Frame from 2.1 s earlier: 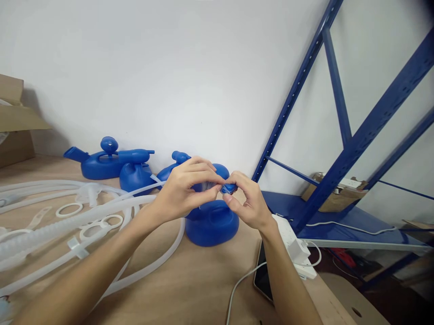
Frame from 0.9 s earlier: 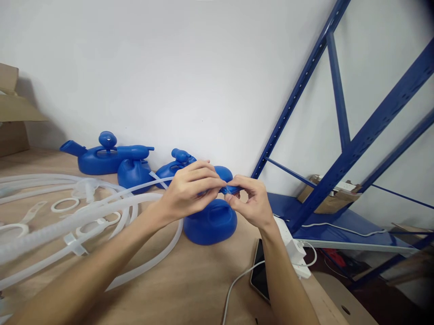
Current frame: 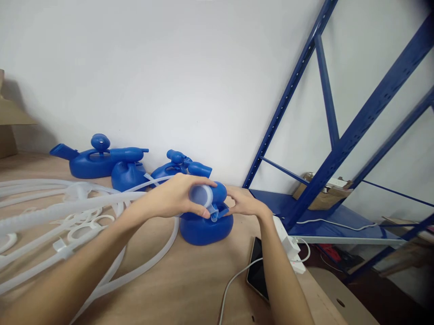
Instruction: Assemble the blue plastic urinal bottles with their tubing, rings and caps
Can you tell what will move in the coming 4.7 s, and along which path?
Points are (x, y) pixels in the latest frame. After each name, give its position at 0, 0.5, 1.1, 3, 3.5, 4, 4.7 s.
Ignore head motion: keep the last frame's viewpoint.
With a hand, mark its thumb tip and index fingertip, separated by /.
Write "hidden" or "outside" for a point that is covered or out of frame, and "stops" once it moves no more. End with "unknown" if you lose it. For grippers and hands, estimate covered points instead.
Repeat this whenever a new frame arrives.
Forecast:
blue urinal bottle: (206, 226) (217, 230) (241, 173) (246, 203) stops
blue urinal bottle: hidden (192, 183) (192, 183) (201, 214) stops
blue funnel attachment: (214, 193) (209, 192) (265, 135) (240, 180) stops
blue funnel attachment: (199, 169) (199, 169) (199, 169) (201, 189) stops
translucent cap with strap: (201, 196) (207, 206) (283, 136) (235, 183) stops
translucent corrugated tube: (68, 209) (87, 178) (51, 171) (61, 184) stops
left hand: (212, 214)/(219, 186) (200, 213)/(215, 196) (212, 177)/(222, 150) (162, 194)/(167, 189) (77, 226)/(89, 219) unknown
right hand: (220, 213)/(215, 198) (221, 216)/(220, 207) (266, 163)/(261, 167) (210, 216)/(208, 180) (206, 215)/(203, 188) stops

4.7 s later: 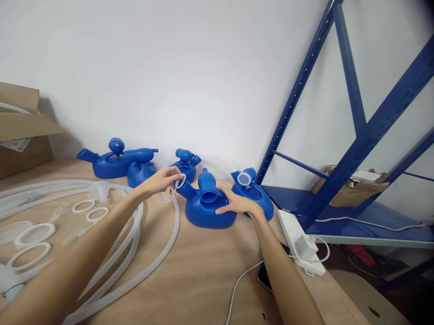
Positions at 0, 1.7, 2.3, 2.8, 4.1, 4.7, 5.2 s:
blue funnel attachment: (207, 185) (208, 185) (210, 188) (208, 187) (218, 176) (224, 177) (222, 179)
white plastic ring: (170, 192) hidden hidden (200, 180) (201, 162) (215, 173) (213, 176)
left hand: (187, 176)/(180, 179) (186, 193)/(189, 186) (198, 181)/(194, 173) (203, 171)/(203, 163) (206, 166)/(206, 152) (221, 181)/(222, 164) (219, 184)/(219, 170)
right hand: (214, 213)/(211, 187) (216, 209)/(214, 186) (216, 208)/(221, 172) (205, 201)/(207, 174) (210, 184)/(219, 166) (214, 185)/(223, 171) (214, 187)/(219, 173)

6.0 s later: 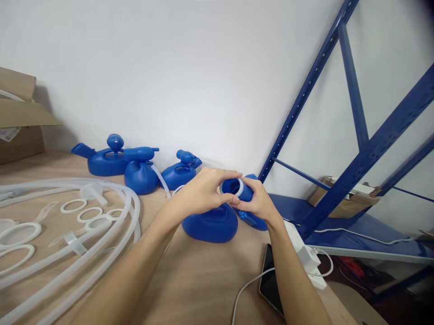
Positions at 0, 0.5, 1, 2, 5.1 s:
blue funnel attachment: (239, 190) (236, 193) (210, 189) (213, 192) (215, 195)
white plastic ring: (232, 187) (234, 192) (210, 189) (212, 204) (219, 206)
left hand: (234, 198)/(241, 175) (239, 204)/(246, 177) (215, 198)/(216, 181) (219, 207)/(223, 187) (128, 200)/(128, 198)
right hand: (227, 200)/(229, 191) (230, 205)/(226, 193) (212, 218)/(208, 187) (213, 220)/(215, 178) (214, 208)/(215, 176)

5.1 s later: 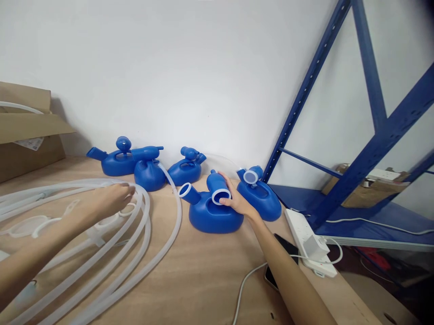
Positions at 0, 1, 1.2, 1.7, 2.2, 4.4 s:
translucent cap with strap: (107, 220) (107, 220) (107, 220) (107, 220) hidden (102, 198)
white plastic ring: (222, 197) (224, 199) (228, 199) (227, 196) (230, 196) (217, 201)
left hand: (138, 195)/(138, 194) (193, 189)/(185, 189) (192, 173)/(197, 178) (203, 175)/(209, 184) (189, 185)/(187, 178) (111, 201)/(108, 193)
right hand: (217, 199)/(217, 169) (220, 201)/(217, 173) (225, 201)/(217, 173) (225, 198)/(214, 173) (228, 196)/(215, 172) (213, 205)/(218, 170)

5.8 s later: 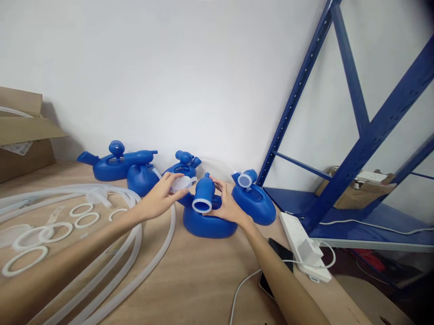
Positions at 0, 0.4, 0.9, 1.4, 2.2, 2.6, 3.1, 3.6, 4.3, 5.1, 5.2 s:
blue funnel attachment: (204, 192) (205, 190) (206, 188) (199, 199) (239, 179) (252, 187) (229, 178) (231, 184) (229, 186) (224, 189) (224, 190)
translucent cap with strap: (181, 184) (195, 202) (200, 201) (189, 210) (214, 193) (234, 179) (211, 167) (216, 176) (215, 175) (212, 177) (212, 176)
left hand: (189, 187)/(186, 175) (197, 212)/(198, 186) (188, 199)/(212, 192) (194, 216)/(203, 201) (223, 156)/(234, 143) (240, 180)/(256, 150) (222, 157)/(227, 142) (225, 168)/(231, 167) (224, 168)/(235, 160) (229, 174)/(228, 177) (228, 173)/(227, 177)
right hand: (203, 216)/(212, 175) (202, 206)/(205, 178) (205, 201)/(204, 177) (203, 208)/(210, 173) (235, 188)/(235, 163) (256, 180)/(238, 181) (237, 184)/(258, 141) (235, 171)/(231, 157) (240, 163)/(235, 153) (231, 180)/(228, 171) (230, 181)/(228, 170)

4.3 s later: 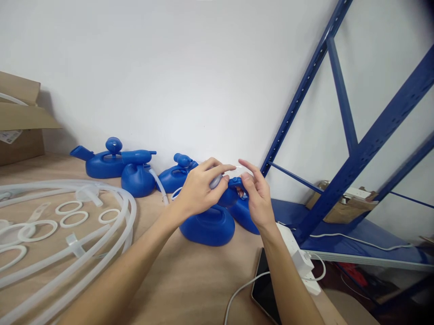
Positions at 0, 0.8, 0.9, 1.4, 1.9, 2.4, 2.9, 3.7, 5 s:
blue funnel attachment: (230, 193) (225, 196) (224, 196) (225, 197) (223, 196) (222, 196) (222, 196) (221, 193) (221, 192)
left hand: (226, 175)/(237, 168) (232, 182)/(230, 185) (230, 180)/(229, 184) (228, 179)/(235, 179) (236, 182)/(230, 183) (227, 185)/(236, 183) (225, 186)/(234, 188) (223, 192)/(232, 194) (221, 195)/(227, 198)
right hand: (242, 172)/(237, 161) (232, 187)/(229, 178) (231, 188)/(229, 177) (235, 183)/(233, 177) (241, 182)/(231, 179) (232, 190)/(232, 179) (231, 194)/(230, 182) (232, 199)/(231, 195) (231, 200)/(229, 196)

